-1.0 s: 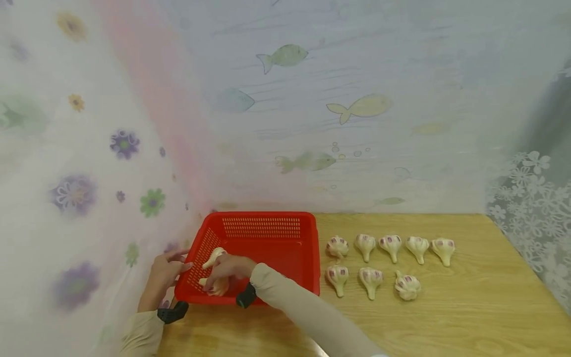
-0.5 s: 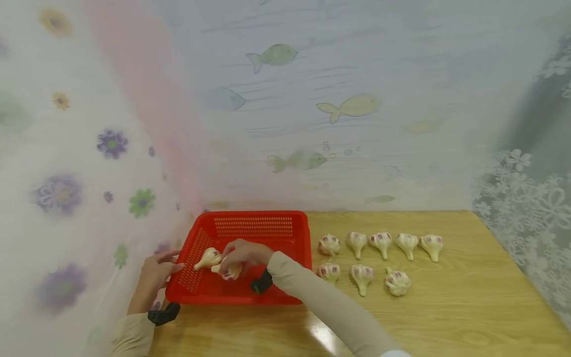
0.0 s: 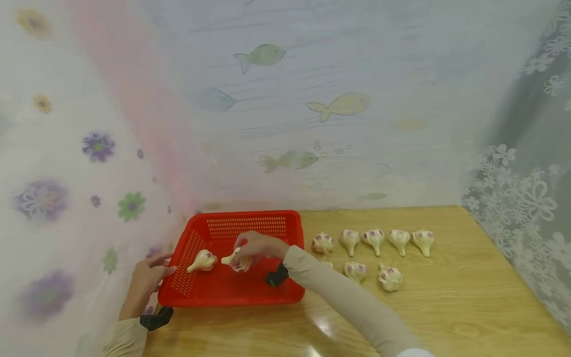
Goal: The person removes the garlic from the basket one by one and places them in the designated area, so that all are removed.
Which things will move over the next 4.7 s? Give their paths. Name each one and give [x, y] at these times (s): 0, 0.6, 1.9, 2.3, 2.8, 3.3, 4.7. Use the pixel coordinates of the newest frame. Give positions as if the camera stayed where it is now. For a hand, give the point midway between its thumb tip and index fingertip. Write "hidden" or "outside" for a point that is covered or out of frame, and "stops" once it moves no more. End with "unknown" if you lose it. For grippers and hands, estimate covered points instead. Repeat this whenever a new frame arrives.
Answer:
purple-streaked garlic bulb: [240, 261] [257, 255] [302, 240] [319, 239] [338, 240] [357, 241] [397, 257]
right hand: [231, 258] [246, 251] [294, 236] [311, 234] [331, 235] [351, 234] [391, 247]

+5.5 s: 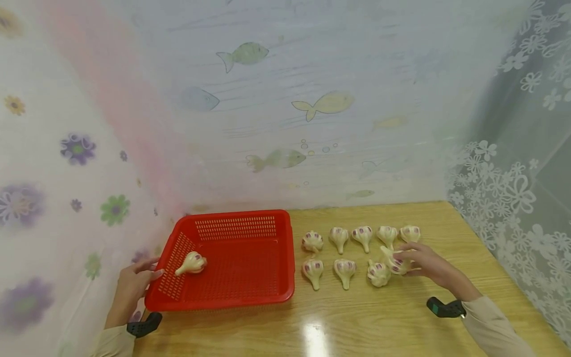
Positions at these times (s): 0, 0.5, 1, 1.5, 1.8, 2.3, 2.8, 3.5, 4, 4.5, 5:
purple-streaked garlic bulb: [399, 263] [406, 269] stops
right hand: [392, 254] [399, 261] [402, 264] [402, 264] [401, 262] [400, 251] [376, 239] [331, 236] [304, 239] [277, 242] [253, 246]

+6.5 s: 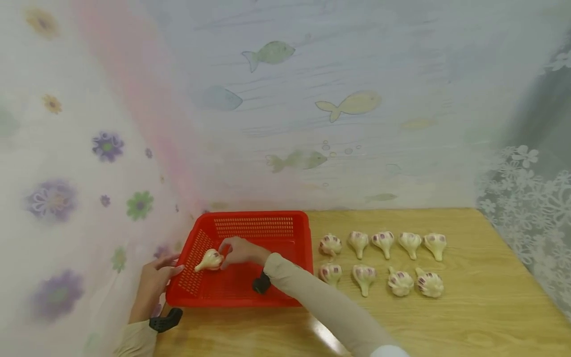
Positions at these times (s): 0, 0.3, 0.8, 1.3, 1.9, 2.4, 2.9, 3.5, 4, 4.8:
cream garlic bulb: [211, 260] [211, 260] [212, 263] [224, 283] [243, 273] [260, 268] [271, 263] [292, 257] [317, 252] [367, 250]
right hand: [217, 261] [207, 262] [201, 271] [213, 282] [232, 273] [250, 268] [261, 264] [282, 257] [308, 253] [356, 249]

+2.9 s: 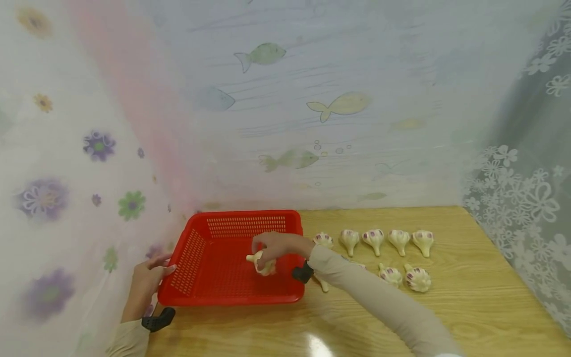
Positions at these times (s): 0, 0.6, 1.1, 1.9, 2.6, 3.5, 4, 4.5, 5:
cream garlic bulb: [264, 262] [284, 255] [309, 249] [357, 246] [392, 251] [420, 260] [433, 262] [442, 268] [446, 277]
right hand: [254, 262] [274, 255] [300, 250] [346, 246] [383, 248] [410, 253] [423, 255] [433, 259] [437, 266]

